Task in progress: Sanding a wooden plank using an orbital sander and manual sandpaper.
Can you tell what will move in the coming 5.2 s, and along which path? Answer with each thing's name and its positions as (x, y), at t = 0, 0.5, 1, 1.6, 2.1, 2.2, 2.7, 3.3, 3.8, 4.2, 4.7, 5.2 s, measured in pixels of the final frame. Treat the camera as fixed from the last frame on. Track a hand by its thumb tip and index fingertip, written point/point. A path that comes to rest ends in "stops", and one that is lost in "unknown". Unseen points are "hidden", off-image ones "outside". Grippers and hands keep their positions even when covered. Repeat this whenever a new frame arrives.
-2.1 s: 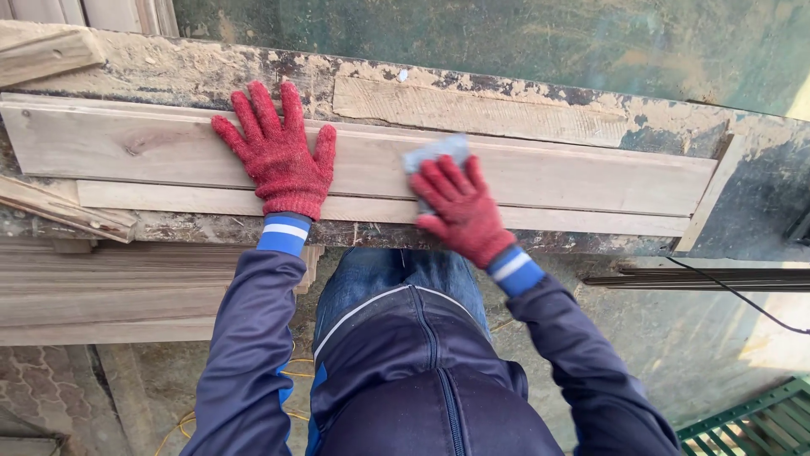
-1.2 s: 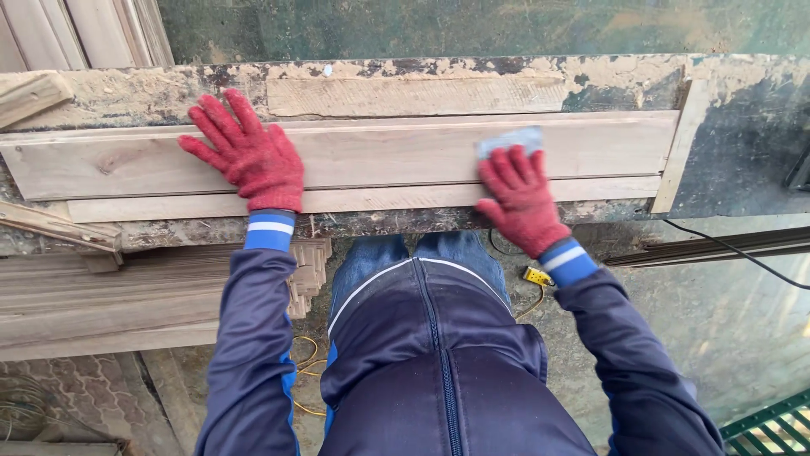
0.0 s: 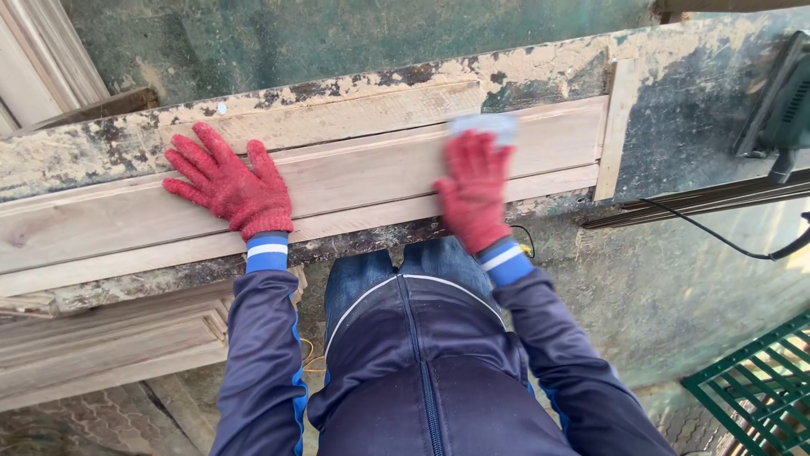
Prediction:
grey-blue sandpaper piece: (482, 133) (491, 162) (450, 166) (437, 154) (510, 119) (556, 110) (408, 142) (541, 123) (605, 104) (598, 134) (548, 152) (494, 172)
right hand: (435, 179)/(444, 139) (445, 202)/(455, 164) (416, 208)/(419, 173) (410, 191)/(418, 151) (466, 152)/(486, 110) (522, 136)/(538, 98) (381, 188)/(381, 148) (511, 145)/(518, 118) (572, 122)/(578, 96) (573, 148)/(581, 120) (524, 166)/(524, 143) (474, 200)/(469, 172)

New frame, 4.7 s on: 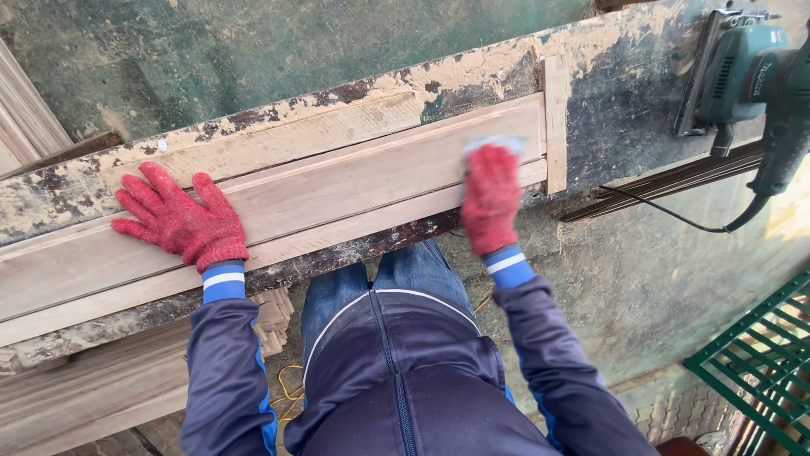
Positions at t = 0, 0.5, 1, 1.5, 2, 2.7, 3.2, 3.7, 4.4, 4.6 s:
grey-blue sandpaper piece: (494, 156) (447, 180) (401, 187) (384, 193) (381, 198) (256, 191) (272, 199) (180, 232) (247, 191) (182, 223)
wide pale wooden plank: (213, 229) (208, 227) (203, 232) (190, 228) (190, 236) (180, 232) (221, 224) (224, 220) (209, 216) (210, 216)
left hand: (203, 176)/(146, 162) (198, 176)/(144, 163) (192, 182)/(136, 171) (209, 173)/(153, 161) (67, 249)/outside outside outside outside outside outside
right hand: (474, 171)/(469, 150) (433, 209)/(423, 182) (402, 219)/(371, 198) (377, 213)/(355, 190) (369, 216)/(371, 183) (240, 214)/(252, 175) (259, 227)/(248, 192) (176, 267)/(147, 230) (216, 211)/(230, 175) (170, 246)/(155, 215)

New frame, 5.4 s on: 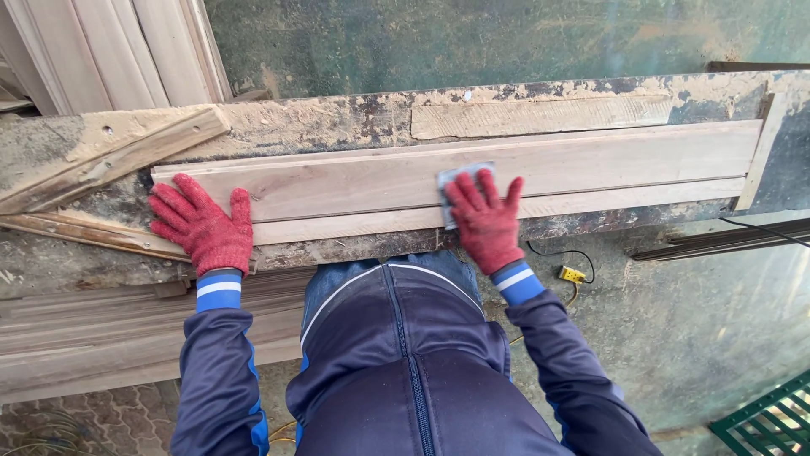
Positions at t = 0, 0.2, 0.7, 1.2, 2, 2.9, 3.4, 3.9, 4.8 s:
grey-blue sandpaper piece: (467, 189) (522, 157) (460, 175) (520, 154) (559, 173) (293, 182) (353, 199) (161, 201) (261, 185)
wide pale wooden plank: (468, 174) (466, 172) (466, 171) (466, 166) (460, 166) (414, 192) (426, 183) (399, 188) (331, 174)
left hand: (241, 191)/(176, 177) (240, 193)/(175, 178) (239, 193)/(177, 178) (242, 192)/(178, 178) (238, 192)/(172, 179) (142, 212)/(129, 194) (158, 199)/(158, 188) (138, 204)/(143, 195) (106, 192)/(122, 190)
right hand: (448, 207)/(443, 180) (492, 171)/(510, 144) (436, 203)/(434, 173) (498, 165)/(507, 134) (541, 178)/(550, 155) (286, 220)/(271, 194) (341, 230)/(334, 204) (173, 248)/(152, 222) (247, 218)/(246, 185)

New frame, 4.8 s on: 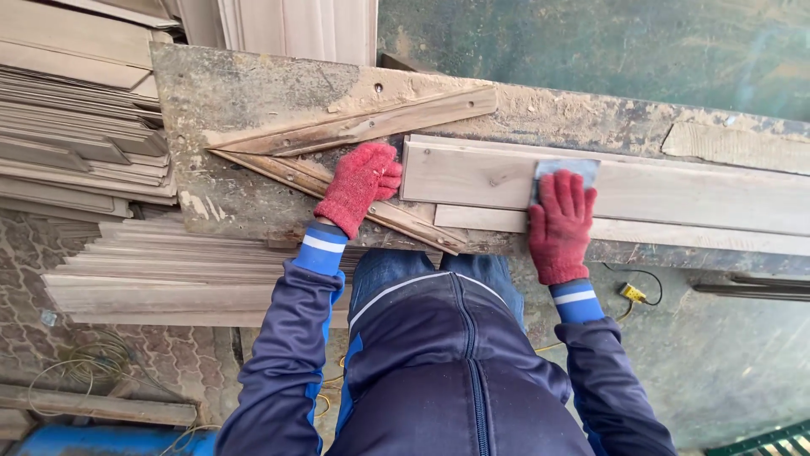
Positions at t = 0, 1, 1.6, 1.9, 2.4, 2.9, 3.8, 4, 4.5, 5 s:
grey-blue sandpaper piece: (564, 181) (617, 227) (549, 228) (423, 218) (475, 230) (566, 209) (550, 215) (491, 210) (515, 221) (419, 207)
wide pale wooden plank: (696, 195) (740, 212) (674, 230) (666, 233) (669, 233) (677, 231) (684, 245) (679, 237) (671, 244) (676, 234)
left hand: (389, 153)/(389, 151) (416, 187)/(401, 197) (415, 205)/(403, 176) (405, 191)/(401, 179) (409, 196)/(403, 186) (412, 200)/(406, 189) (428, 259)/(428, 250) (421, 264)/(422, 251) (427, 261)/(419, 257) (426, 245)/(395, 232)
right hand: (530, 209)/(541, 177) (590, 254)/(594, 227) (536, 245)/(529, 232) (408, 247)/(400, 231) (455, 256)/(455, 243) (540, 225)/(544, 193) (522, 231)/(533, 201) (464, 229)/(466, 200) (492, 236)/(492, 212) (405, 233)/(395, 210)

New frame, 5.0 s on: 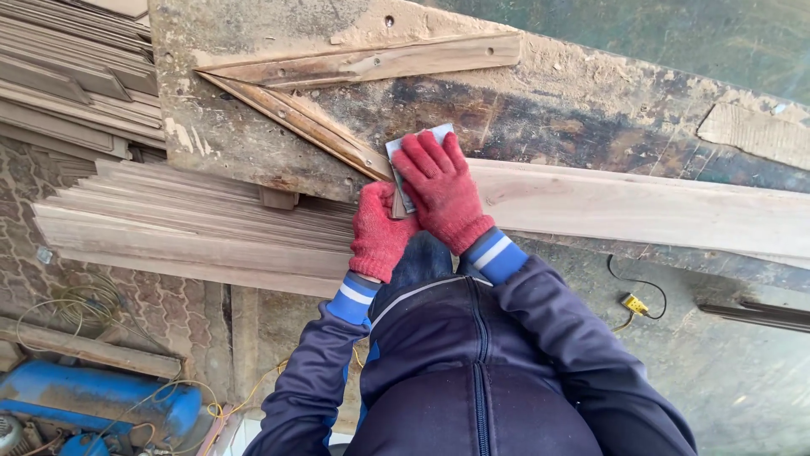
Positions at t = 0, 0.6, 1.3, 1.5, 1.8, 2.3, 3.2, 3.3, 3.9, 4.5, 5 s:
grey-blue sandpaper piece: (420, 157) (529, 167) (671, 191) (771, 209) (645, 207) (572, 206) (675, 217) (598, 206) (638, 198) (607, 220) (439, 201)
wide pale wooden plank: (702, 213) (731, 209) (736, 213) (747, 216) (750, 216) (734, 226) (745, 226) (744, 226) (734, 219) (652, 236) (620, 237)
left hand: (424, 205)/(393, 189) (437, 216)/(401, 183) (459, 227)/(413, 188) (465, 227)/(428, 171) (534, 173)/(517, 133) (525, 176)/(511, 140) (524, 175)/(508, 138) (523, 175)/(507, 138) (518, 173)/(498, 132) (404, 208)/(399, 200) (398, 206)/(394, 204)
right hand: (402, 185)/(393, 156) (500, 184)/(503, 157) (647, 184)/(662, 162) (741, 206)/(772, 184) (610, 230)/(622, 204) (546, 237)/(552, 214) (637, 228)/(648, 202) (567, 230)/(572, 207) (595, 212)/(619, 179) (574, 249)/(580, 215) (425, 240)/(419, 208)

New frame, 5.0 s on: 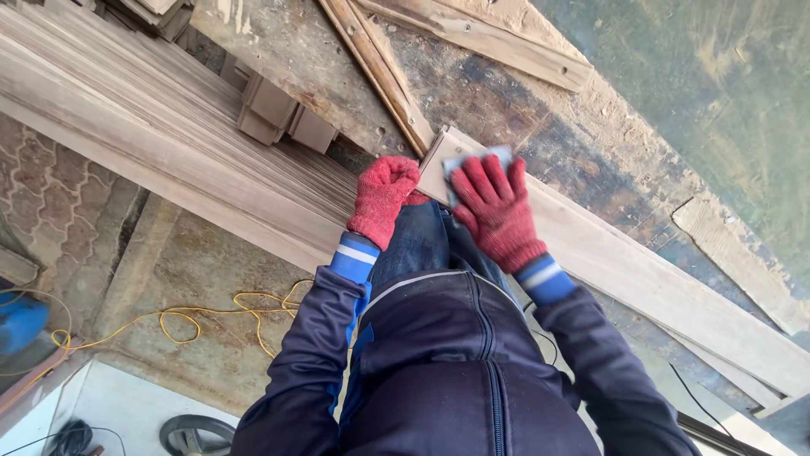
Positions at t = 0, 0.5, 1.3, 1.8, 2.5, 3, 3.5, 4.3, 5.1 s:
grey-blue sandpaper piece: (477, 172) (463, 162) (452, 159) (430, 157) (483, 147) (510, 156) (682, 259) (679, 278) (748, 329)
wide pale wooden plank: (623, 267) (635, 263) (642, 267) (641, 267) (657, 263) (662, 266) (704, 294) (676, 287) (673, 286)
left hand: (416, 170)/(411, 167) (417, 173)/(413, 164) (410, 170)/(411, 160) (373, 141)/(407, 163) (427, 180)/(418, 170) (426, 180)/(415, 166) (471, 187)/(457, 140) (621, 216)/(610, 180) (614, 212)/(613, 177)
right hand: (448, 207)/(452, 172) (434, 199)/(438, 162) (434, 205)/(429, 169) (415, 199)/(407, 169) (449, 167)/(463, 131) (470, 175)/(489, 142) (641, 258)/(671, 240) (643, 297)/(663, 271) (709, 337)/(732, 320)

